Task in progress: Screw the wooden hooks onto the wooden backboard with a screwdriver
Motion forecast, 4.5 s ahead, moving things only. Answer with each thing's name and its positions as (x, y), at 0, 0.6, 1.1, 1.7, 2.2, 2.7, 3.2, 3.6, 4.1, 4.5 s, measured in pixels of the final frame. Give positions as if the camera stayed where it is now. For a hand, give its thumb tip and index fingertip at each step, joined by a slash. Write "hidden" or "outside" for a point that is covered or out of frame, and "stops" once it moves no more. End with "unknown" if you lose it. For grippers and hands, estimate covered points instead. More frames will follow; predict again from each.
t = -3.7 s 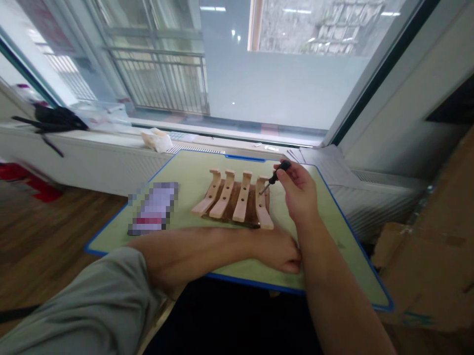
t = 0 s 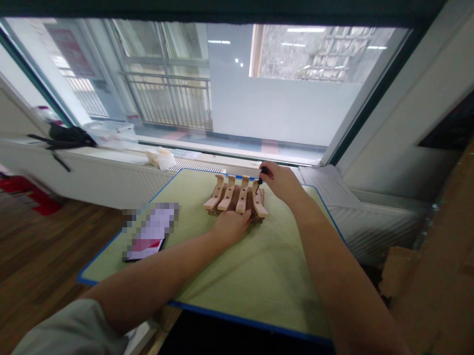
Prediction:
right hand: (261, 174)/(258, 168) (262, 175)/(261, 170) (256, 176)/(253, 167) (259, 172)/(259, 172) (258, 173)/(254, 169) (260, 172)/(258, 168) (259, 173)/(262, 175) (260, 175)/(260, 170) (268, 173)/(265, 171) (266, 171)/(268, 173)

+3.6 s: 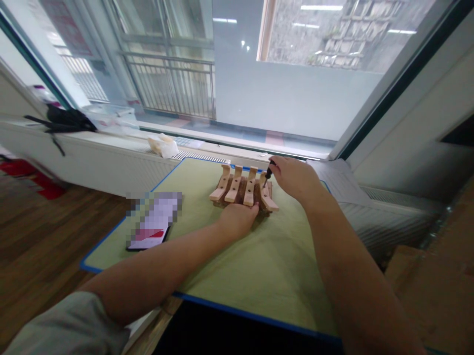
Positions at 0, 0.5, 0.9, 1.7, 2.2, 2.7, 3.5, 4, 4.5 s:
black-handled screwdriver: (269, 173) (273, 173) (274, 175) (274, 177) (273, 177) (271, 174) (273, 179) (317, 174) (302, 224)
wooden backboard with four hooks: (243, 190) (243, 190) (243, 191) (242, 190) (242, 190) (242, 190) (242, 190) (242, 192) (250, 199)
left hand: (252, 215)/(257, 204) (252, 214)/(256, 205) (255, 213)/(256, 205) (254, 213)/(256, 204) (253, 213)/(256, 204) (254, 213)/(256, 204) (255, 213)/(256, 203) (253, 214)/(256, 207) (261, 224)/(264, 216)
right hand: (271, 166)/(270, 161) (279, 165)/(275, 162) (277, 162)/(278, 165) (277, 165)/(283, 172) (276, 165)/(283, 172) (275, 168)/(273, 162) (271, 167)/(279, 172) (313, 154)/(309, 165) (291, 204)/(284, 209)

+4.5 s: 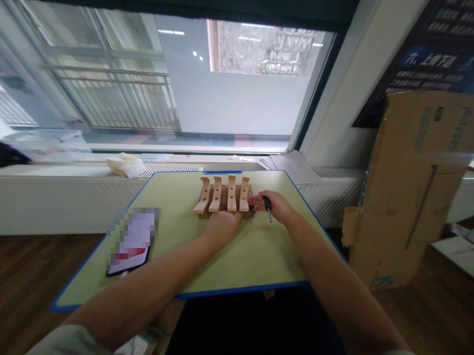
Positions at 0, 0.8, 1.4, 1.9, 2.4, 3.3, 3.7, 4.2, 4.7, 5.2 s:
black-handled screwdriver: (268, 207) (256, 226) (264, 217) (263, 217) (263, 217) (272, 196) stops
left hand: (238, 217)/(240, 210) (237, 216)/(239, 207) (243, 222)/(238, 209) (242, 221)/(237, 203) (244, 221)/(238, 207) (244, 185)/(244, 182) (241, 198)/(242, 200) (240, 192)/(242, 196) (241, 194)/(241, 197) (243, 194)/(241, 197)
right hand: (257, 194)/(252, 199) (243, 213)/(252, 215) (259, 203)/(264, 206) (257, 202)/(252, 199) (255, 202)/(259, 205) (279, 185)/(278, 191) (277, 189)/(278, 192) (276, 187)/(276, 192) (277, 184)/(276, 191) (278, 182)/(276, 190)

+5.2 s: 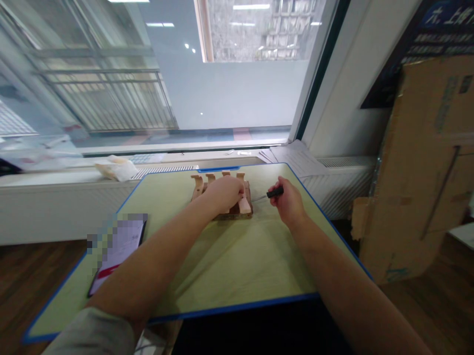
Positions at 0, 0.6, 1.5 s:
black-handled screwdriver: (271, 194) (272, 191) (269, 180)
right hand: (279, 177)/(278, 186) (281, 175)/(281, 184) (271, 180)/(272, 177)

